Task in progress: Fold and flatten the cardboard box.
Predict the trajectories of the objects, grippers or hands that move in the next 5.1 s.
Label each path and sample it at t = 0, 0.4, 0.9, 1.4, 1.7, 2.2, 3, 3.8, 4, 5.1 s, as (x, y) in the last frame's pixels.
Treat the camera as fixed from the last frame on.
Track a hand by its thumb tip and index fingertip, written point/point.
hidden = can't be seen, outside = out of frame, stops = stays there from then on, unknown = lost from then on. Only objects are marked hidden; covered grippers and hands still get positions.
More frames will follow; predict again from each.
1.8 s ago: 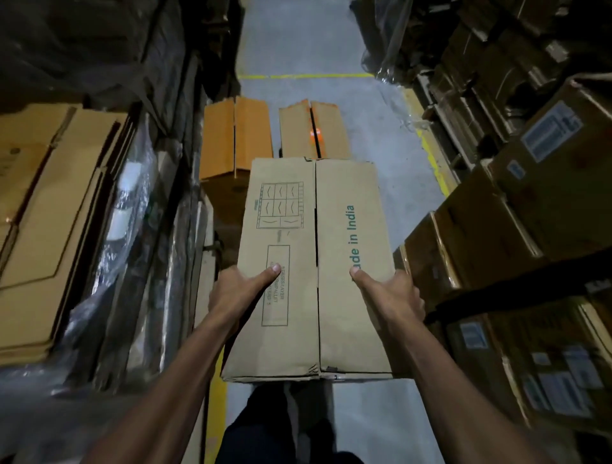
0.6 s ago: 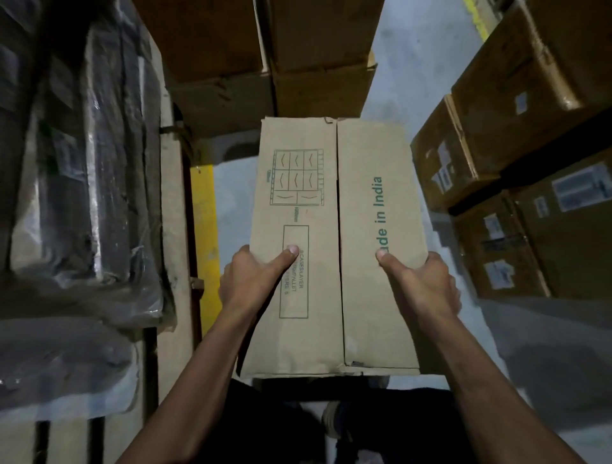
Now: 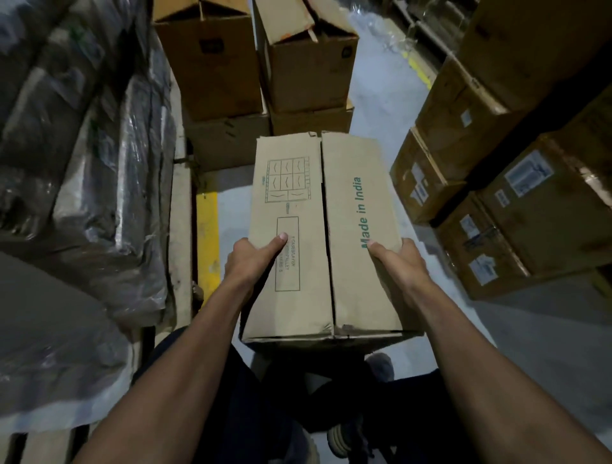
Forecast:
tan Ariel cardboard box: (327, 239) (326, 244) (316, 225) (308, 237) (326, 273) (331, 254) (327, 262) (328, 249) (330, 249) (306, 225)
left hand: (287, 232)/(269, 244) (281, 254)/(274, 246) (303, 228)/(280, 205) (326, 223)/(302, 210) (288, 272)/(253, 261) (286, 248)/(255, 241) (263, 259)/(227, 254) (254, 230)/(237, 234) (290, 213)/(284, 237) (312, 244)/(282, 236)
right hand: (366, 237)/(387, 244) (373, 247)/(393, 266) (376, 242)/(374, 260) (392, 233)/(379, 248) (384, 263)/(404, 274) (398, 251)/(410, 263) (406, 267)/(417, 282) (399, 263)/(408, 277) (387, 263)/(397, 273) (365, 271)/(356, 280)

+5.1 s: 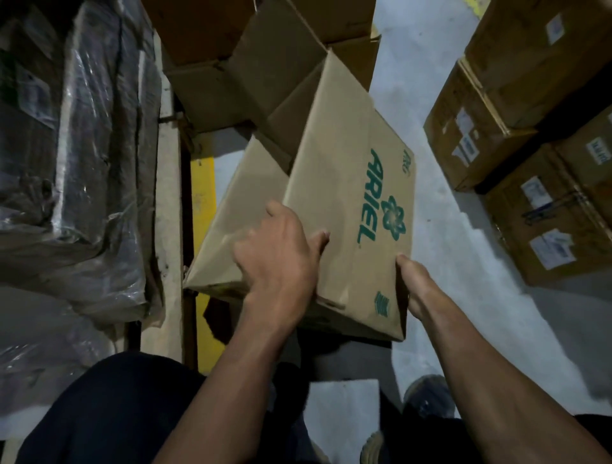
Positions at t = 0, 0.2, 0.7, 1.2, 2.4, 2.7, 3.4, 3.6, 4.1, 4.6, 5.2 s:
tan Ariel cardboard box: (316, 196) (317, 200) (327, 222) (360, 229) (352, 218) (357, 217) (352, 241) (349, 231) (328, 286) (329, 284) (332, 243)
left hand: (323, 225)/(279, 214) (369, 253)/(335, 239) (394, 282)/(380, 252) (359, 260)/(347, 239) (347, 240)/(327, 253) (350, 225)/(327, 240) (359, 366)/(339, 333) (353, 347)/(336, 333) (309, 405)/(308, 377) (335, 252)/(330, 243) (346, 161)/(350, 114)
right hand: (397, 256)/(384, 267) (416, 225)/(388, 242) (370, 217)/(390, 236) (424, 254)/(431, 250) (430, 229)/(425, 244) (429, 225)/(421, 243) (429, 261)/(438, 258) (428, 265)/(433, 259) (405, 314)/(416, 312) (401, 227)/(430, 215) (410, 218)/(421, 211)

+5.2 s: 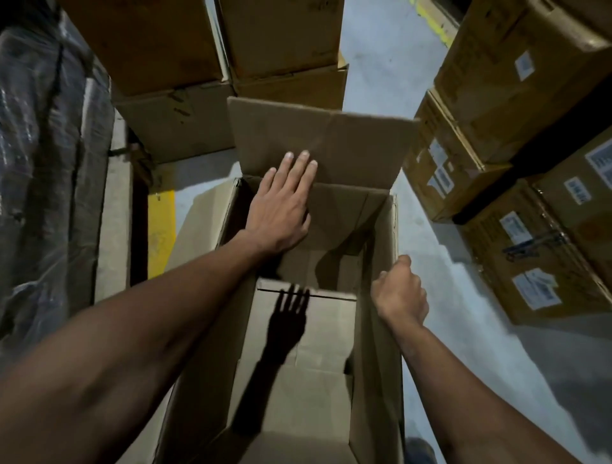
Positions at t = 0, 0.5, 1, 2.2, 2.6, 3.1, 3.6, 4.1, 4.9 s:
tan Ariel cardboard box: (296, 306) (301, 317) (290, 338) (313, 290) (300, 83) hidden hidden hidden hidden
left hand: (309, 210)/(310, 159) (319, 203)/(314, 184) (246, 245)/(229, 214) (190, 256)/(175, 251) (370, 232)/(341, 193) outside/(334, 398) outside/(384, 385) unknown
right hand: (384, 274)/(396, 263) (381, 272)/(396, 258) (384, 310)/(398, 302) (441, 295)/(444, 283) outside unknown

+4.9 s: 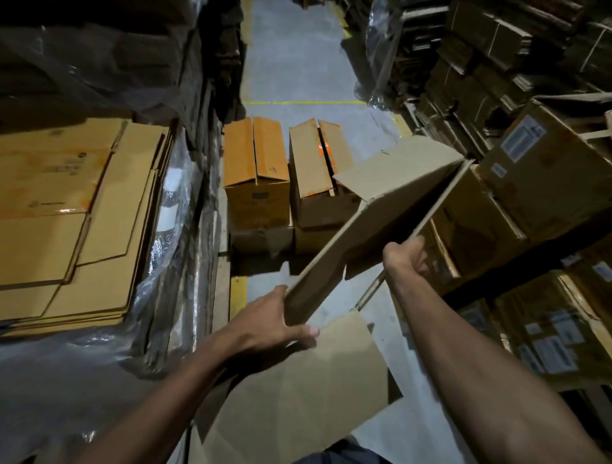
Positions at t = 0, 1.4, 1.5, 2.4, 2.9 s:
tan Ariel cardboard box: (339, 287) (360, 231) (372, 236) (364, 253) (371, 304)
left hand: (322, 328)/(297, 293) (316, 232)/(314, 231) (314, 229)/(316, 231) (330, 319)/(332, 316) (194, 423)/(228, 364)
right hand: (395, 248)/(410, 240) (423, 295)/(422, 292) (427, 289)/(431, 279) (392, 268)/(393, 249) (408, 336)/(399, 302)

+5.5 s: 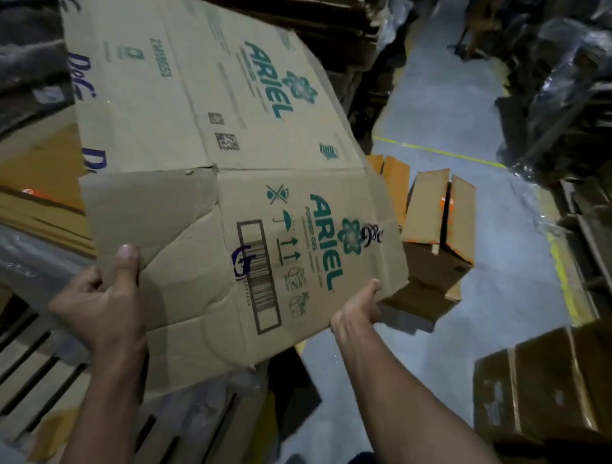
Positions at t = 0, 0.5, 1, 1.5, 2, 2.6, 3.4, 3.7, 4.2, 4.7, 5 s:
tan Ariel cardboard box: (239, 177) (208, 147) (195, 136) (193, 136) (168, 95) (167, 136) (181, 148) (182, 148) (164, 191) stops
left hand: (121, 243)/(131, 257) (139, 228)/(143, 234) (160, 208)/(146, 224) (164, 206)/(173, 223) (139, 173)/(145, 184) (152, 212)/(147, 233) (153, 232)/(150, 246) (165, 228)/(143, 239) (270, 208)/(264, 208) (370, 189)/(359, 190) (367, 186)/(354, 188)
right hand: (373, 273)/(353, 282) (290, 177)/(295, 176) (263, 152)/(272, 151) (254, 152)/(258, 154) (243, 120)/(245, 114) (244, 156)/(254, 155) (248, 175)/(260, 175) (258, 178)/(267, 176) (328, 201)/(341, 195) (411, 192)/(423, 195) (404, 186)/(415, 191)

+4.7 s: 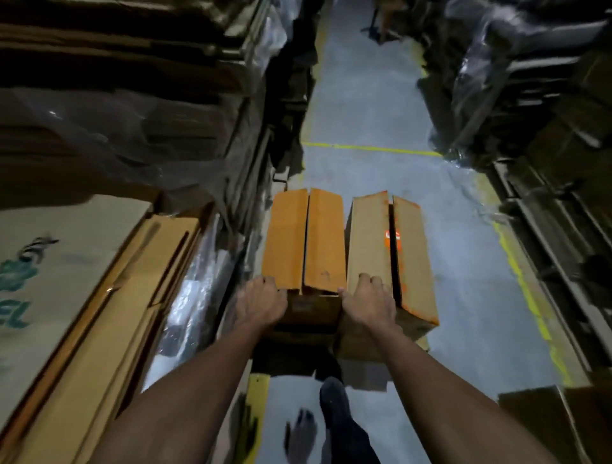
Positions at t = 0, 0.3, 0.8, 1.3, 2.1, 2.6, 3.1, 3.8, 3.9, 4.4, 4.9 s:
orange taped cardboard box: (304, 249) (304, 249) (305, 252) (299, 268) outside outside outside outside outside outside outside
left hand: (283, 285)/(270, 282) (288, 249)/(272, 252) (285, 253)/(274, 260) (277, 264)/(261, 279) outside outside outside outside outside outside outside
right hand: (340, 285)/(360, 280) (336, 242)/(352, 243) (322, 249)/(341, 251) (321, 264)/(341, 267) outside outside outside outside outside outside outside

